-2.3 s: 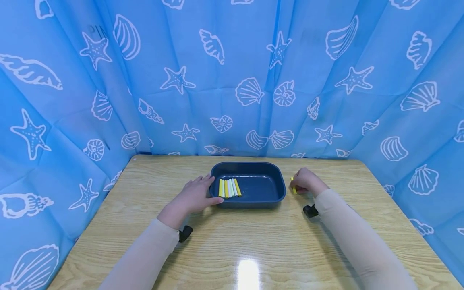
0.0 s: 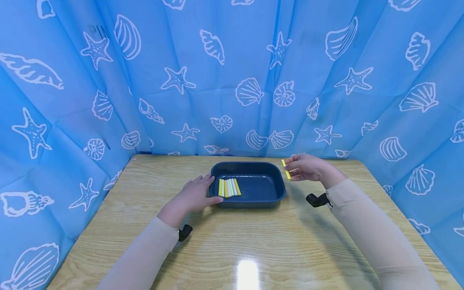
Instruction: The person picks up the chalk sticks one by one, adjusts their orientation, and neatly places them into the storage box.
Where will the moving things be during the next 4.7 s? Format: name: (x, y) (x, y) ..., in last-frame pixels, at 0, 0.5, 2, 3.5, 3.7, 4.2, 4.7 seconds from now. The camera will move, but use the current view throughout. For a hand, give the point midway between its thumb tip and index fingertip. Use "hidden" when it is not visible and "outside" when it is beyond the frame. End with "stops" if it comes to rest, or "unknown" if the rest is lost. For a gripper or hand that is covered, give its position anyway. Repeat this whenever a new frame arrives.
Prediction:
yellow chalk stick: (286, 169) (274, 166) (247, 175) (240, 188) stops
right hand: (282, 167) (270, 163) (244, 172) (239, 185) (239, 185) (246, 180) (252, 178)

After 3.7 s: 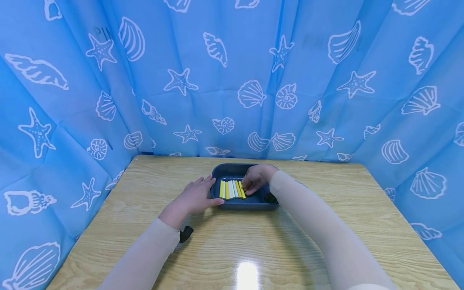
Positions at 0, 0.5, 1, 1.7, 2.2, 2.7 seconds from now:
right hand: (240, 187) (247, 182) (254, 180) (268, 176) (280, 181) unknown

